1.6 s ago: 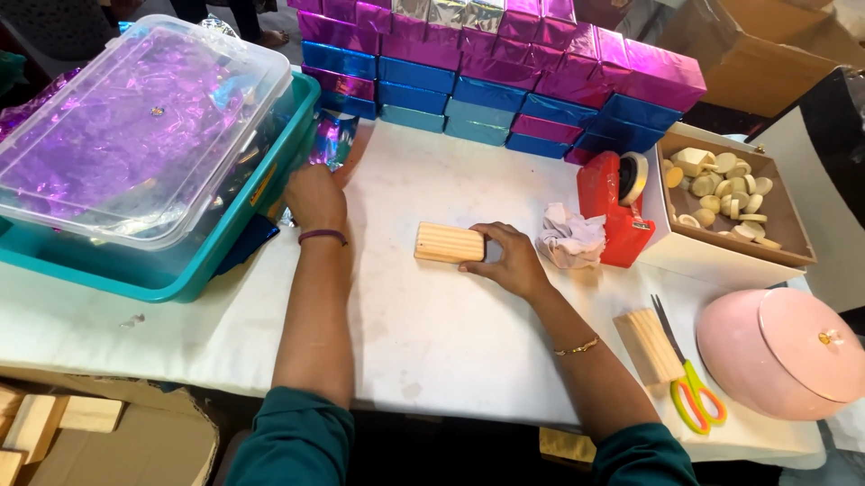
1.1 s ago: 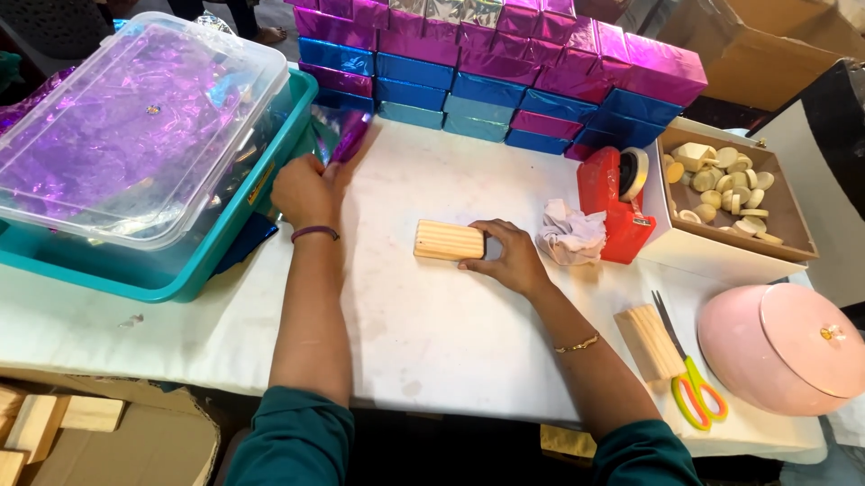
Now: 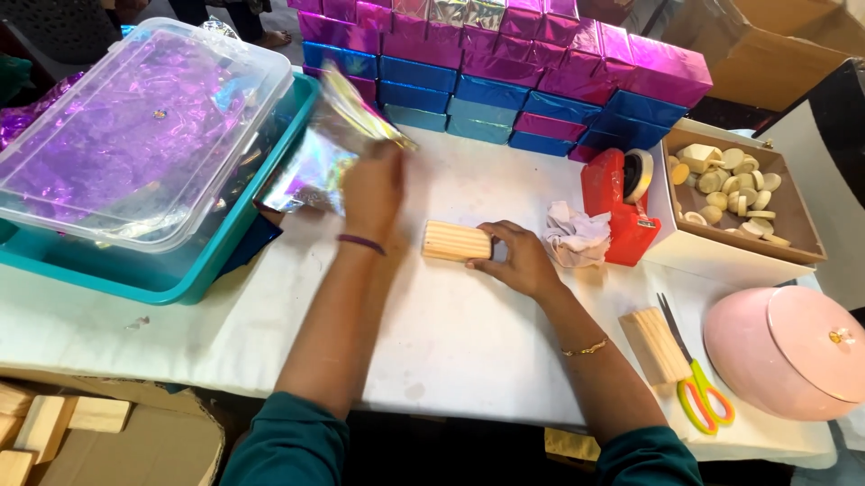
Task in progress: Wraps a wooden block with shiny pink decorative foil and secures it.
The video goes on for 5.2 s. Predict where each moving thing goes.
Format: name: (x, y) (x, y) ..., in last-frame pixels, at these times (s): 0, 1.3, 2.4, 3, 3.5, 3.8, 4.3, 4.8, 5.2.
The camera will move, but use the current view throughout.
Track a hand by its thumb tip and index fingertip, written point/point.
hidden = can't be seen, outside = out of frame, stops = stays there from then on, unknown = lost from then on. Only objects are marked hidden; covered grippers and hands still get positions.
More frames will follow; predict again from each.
light wooden block: (457, 242) (471, 219) (483, 232) (476, 229) (476, 234) stops
shiny pink foil sheet: (328, 151) (463, 236) (474, 220) (474, 230) (474, 230) (474, 230) (476, 220) stops
left hand: (397, 160)/(399, 153) (497, 306)/(515, 279) (486, 262)/(489, 230) (452, 237)/(458, 218) (455, 253)/(458, 219) (463, 248)/(457, 211) (478, 245)/(475, 208) (469, 233)/(465, 225) (467, 258)/(470, 214)
right hand: (470, 267)/(482, 229) (487, 243)/(495, 211) (491, 256)/(495, 218) (496, 251)/(494, 222) (497, 259)/(496, 222) (512, 251)/(503, 211) (511, 243)/(510, 223) (508, 230)/(513, 229) (515, 236)/(524, 236)

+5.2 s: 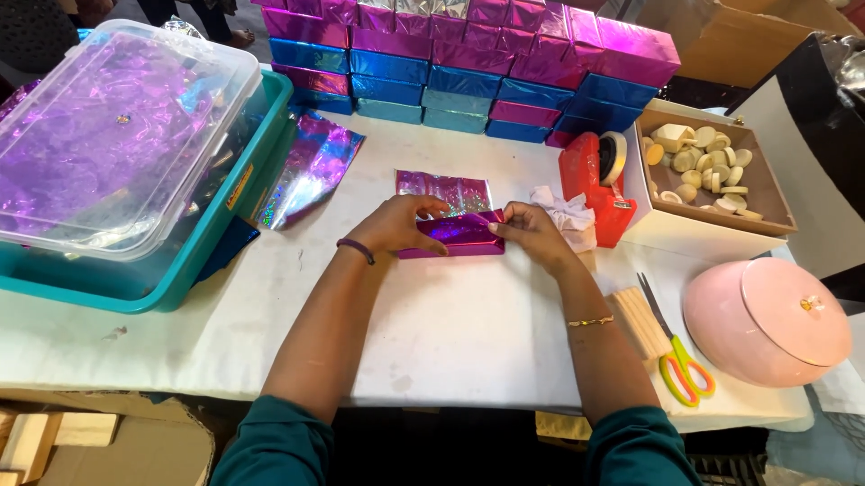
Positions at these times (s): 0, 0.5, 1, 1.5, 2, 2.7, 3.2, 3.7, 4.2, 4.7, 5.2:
light wooden block: (454, 231) (455, 230) (461, 236) (451, 230) (481, 251) (480, 266) (478, 274) (464, 277) (461, 275) (457, 179) (461, 208)
shiny pink foil sheet: (449, 216) (449, 216) (449, 217) (444, 219) (421, 193) outside (412, 168) (428, 174) (432, 178) (441, 201) (462, 214)
left hand: (445, 253)/(447, 209) (442, 253)/(445, 220) (442, 269)/(448, 233) (446, 212)/(454, 215) (462, 248)/(477, 232) (462, 295)/(478, 249) (461, 291)/(466, 262) (436, 208)/(437, 188) (443, 238)/(439, 201) (456, 266)/(455, 226) (465, 276)/(470, 241)
right hand: (492, 228)/(501, 228) (490, 235)/(488, 224) (483, 242)/(476, 223) (501, 217)/(499, 216) (478, 79)/(474, 74) (393, 15)/(391, 15) (467, 197)/(464, 190) (455, 240)/(454, 233) (476, 298)/(470, 254) (464, 219)/(466, 174) (469, 223)/(471, 188)

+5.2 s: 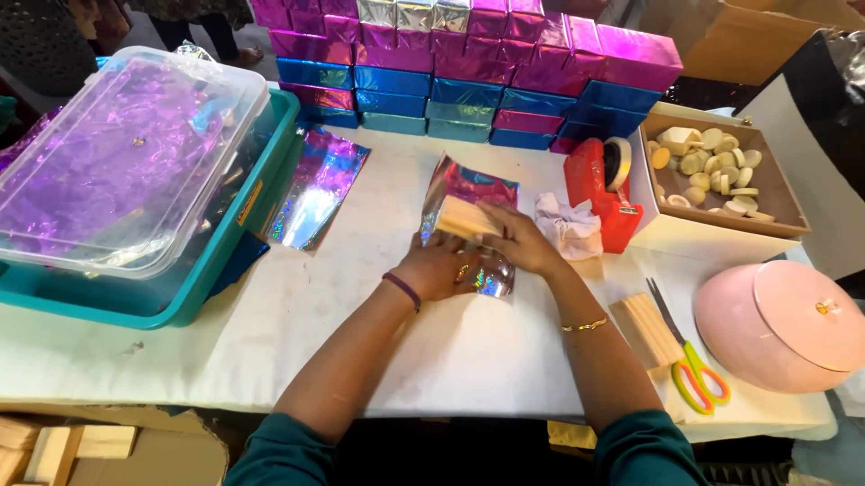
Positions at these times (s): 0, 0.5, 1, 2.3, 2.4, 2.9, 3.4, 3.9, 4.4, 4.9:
light wooden block: (469, 220) (464, 230) (468, 227) (467, 231) (465, 236) stops
left hand: (475, 290)/(479, 254) (448, 251)/(445, 207) (447, 272)/(460, 215) (442, 219)/(445, 214) stops
right hand: (478, 236)/(479, 200) (491, 250)/(477, 214) (491, 246)/(487, 213) (484, 229)/(480, 226) (484, 231)/(481, 228) (473, 268)/(475, 217) (473, 268)/(479, 228) (474, 261)/(482, 226) (482, 228)/(479, 226) (467, 266)/(469, 226)

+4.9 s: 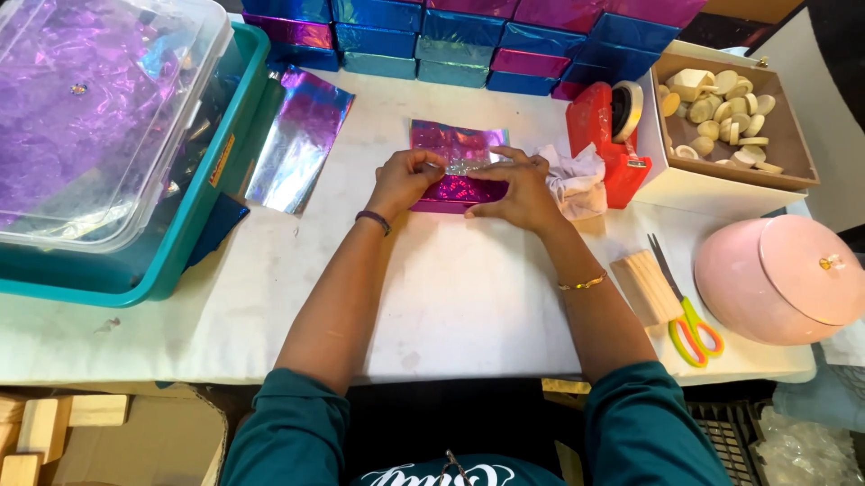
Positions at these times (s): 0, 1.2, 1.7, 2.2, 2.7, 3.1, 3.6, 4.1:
piece of clear tape: hidden (640, 152) (638, 153) (647, 145) (632, 150) (632, 163) (512, 162) (487, 175)
left hand: (443, 172)/(443, 166) (463, 216)/(465, 179) (462, 213)/(462, 176) (461, 212)/(463, 175) (456, 213)/(456, 177) stops
right hand: (467, 221)/(469, 179) (644, 148)/(648, 146) (641, 153)/(647, 153) (652, 147)/(652, 152) (642, 160)/(642, 161) (639, 164)/(646, 168) (523, 174)/(520, 154) (483, 229)/(487, 184)

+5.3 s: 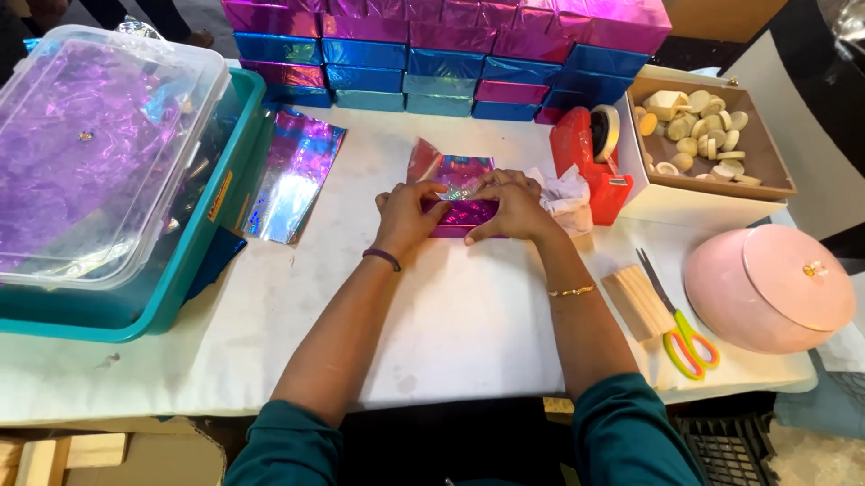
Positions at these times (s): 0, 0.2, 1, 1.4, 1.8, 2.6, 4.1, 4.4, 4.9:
shiny pink foil sheet: (456, 192) (459, 191) (471, 204) (469, 200) (459, 199) stops
piece of clear tape: (456, 194) (457, 195) (470, 200) (477, 184) (461, 195) (457, 200) hidden hidden hidden
left hand: (447, 206)/(445, 193) (449, 207)/(443, 197) (466, 233)/(460, 208) (463, 235)/(455, 199) (462, 238)/(454, 208) (464, 241)/(455, 209) (462, 238)/(450, 209) (457, 236)/(451, 202) (462, 175)/(453, 147)
right hand: (472, 247)/(473, 203) (472, 212)/(472, 194) (475, 204)/(479, 201) (485, 193)/(484, 182) (467, 190)/(457, 168) (458, 206)/(455, 181) (469, 209)/(465, 201) (465, 238)/(462, 207) (470, 239)/(467, 208)

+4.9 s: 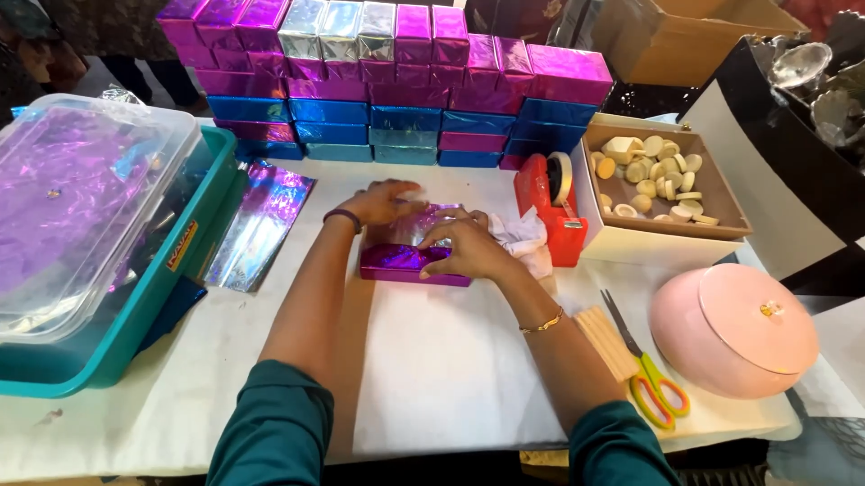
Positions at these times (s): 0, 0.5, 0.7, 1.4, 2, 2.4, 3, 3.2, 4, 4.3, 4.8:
light wooden block: (416, 262) (411, 267) (422, 272) (414, 264) (421, 242) (417, 240) (416, 241) (414, 239) (410, 240) (407, 239) (414, 240)
shiny pink foil sheet: (416, 246) (413, 253) (422, 271) (411, 263) (421, 242) (417, 240) (416, 241) (414, 239) (410, 240) (402, 239) (414, 240)
left hand: (422, 218)/(416, 192) (413, 222)/(414, 212) (405, 260)/(406, 258) (399, 279)/(403, 275) (399, 242)/(409, 239) (391, 253)/(404, 237) (400, 256)/(400, 244) (404, 254)/(404, 228) (380, 227)/(374, 181) (241, 42)/outside (407, 248)/(408, 224)
right hand: (425, 282)/(423, 251) (432, 251)/(434, 189) (430, 289)/(419, 208) (438, 283)/(426, 264) (438, 247)/(432, 235) (431, 255)/(432, 235) (438, 244)/(434, 238) stops

